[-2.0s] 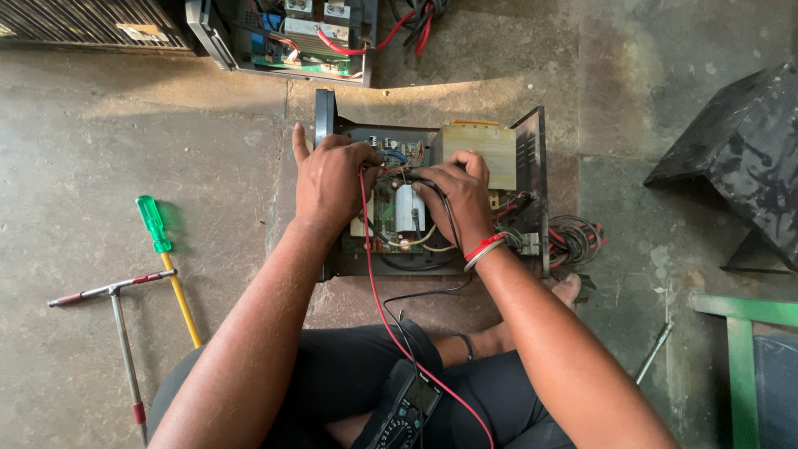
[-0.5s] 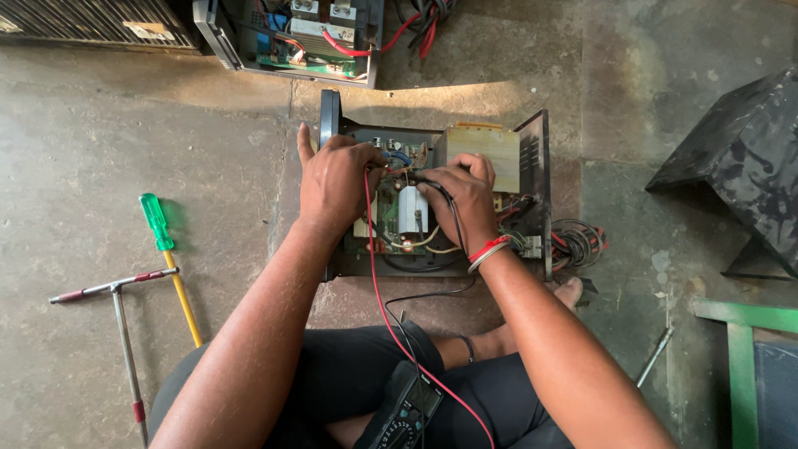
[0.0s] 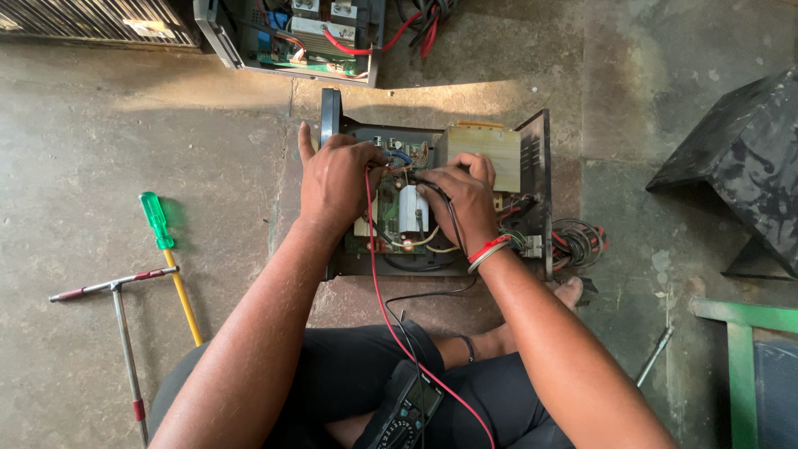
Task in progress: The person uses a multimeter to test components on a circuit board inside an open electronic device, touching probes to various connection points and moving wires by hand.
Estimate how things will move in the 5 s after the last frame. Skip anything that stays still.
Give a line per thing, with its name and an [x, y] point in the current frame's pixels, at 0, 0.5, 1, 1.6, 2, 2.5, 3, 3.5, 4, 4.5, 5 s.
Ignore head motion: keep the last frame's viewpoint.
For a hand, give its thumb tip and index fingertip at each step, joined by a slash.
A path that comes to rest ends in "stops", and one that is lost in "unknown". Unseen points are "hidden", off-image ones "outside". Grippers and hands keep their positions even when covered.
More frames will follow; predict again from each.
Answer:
red multimeter probe: [379, 168] [380, 168] [380, 168] [382, 169] [381, 168] [382, 169] [382, 168] [382, 167] [373, 182] [385, 198] [386, 196]
black multimeter probe: [425, 181] [426, 182] [425, 180] [426, 180] [425, 180] [426, 180] [425, 182] [425, 182] [451, 184] [413, 202] [416, 209]
left hand: [382, 171]/[383, 162] [383, 171]/[381, 161] [378, 167]/[382, 159] [383, 169]/[382, 160] [383, 169]/[382, 161] [380, 172]/[384, 163] [382, 171]/[383, 162] [381, 169]/[383, 163] [380, 187]/[383, 180] [377, 197]/[387, 194] [376, 192]/[386, 192]
right hand: [419, 190]/[420, 175] [419, 190]/[421, 175] [421, 190]/[421, 175] [421, 190]/[421, 174] [421, 191]/[421, 176] [421, 191]/[421, 176] [420, 191]/[422, 176] [421, 192]/[422, 177] [438, 182]/[440, 180] [408, 208]/[413, 199] [409, 216]/[411, 209]

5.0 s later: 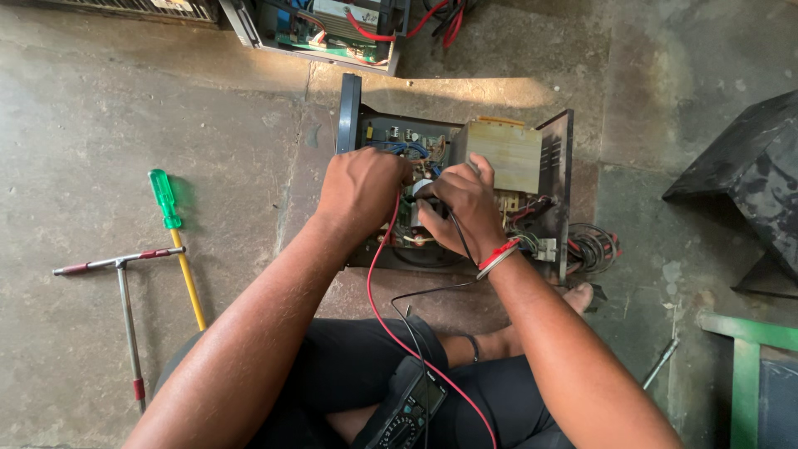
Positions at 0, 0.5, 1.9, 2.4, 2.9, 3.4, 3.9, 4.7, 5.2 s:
black multimeter probe: [431, 200] [428, 209] [420, 217] [422, 217] [423, 217] [425, 213] [428, 205] stops
right hand: [424, 207]/[426, 199] [421, 213]/[420, 202] [412, 216]/[411, 211] [414, 216]/[413, 211] [412, 214]/[413, 209] [419, 213]/[418, 204] [423, 211]/[428, 201] stops

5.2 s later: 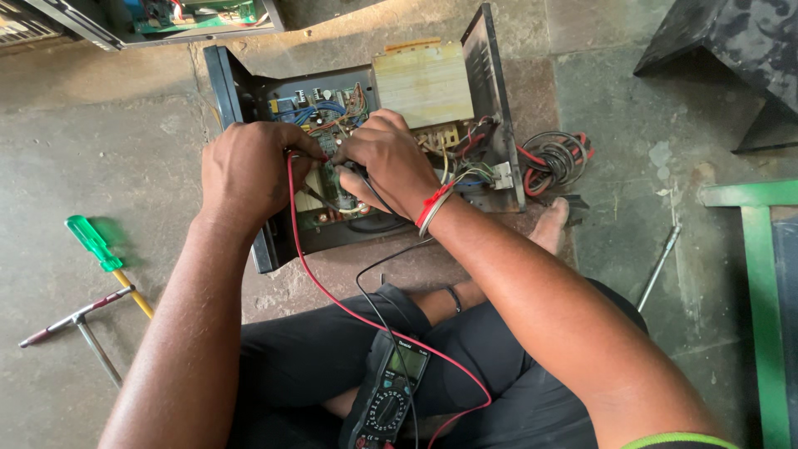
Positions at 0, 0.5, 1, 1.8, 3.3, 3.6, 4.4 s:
black multimeter probe: [348, 166] [347, 165] [348, 166] [351, 165] [349, 194] stops
right hand: [341, 174]/[350, 164] [340, 174]/[346, 164] [339, 173]/[346, 165] [342, 172]/[344, 166] [342, 208]/[342, 195] stops

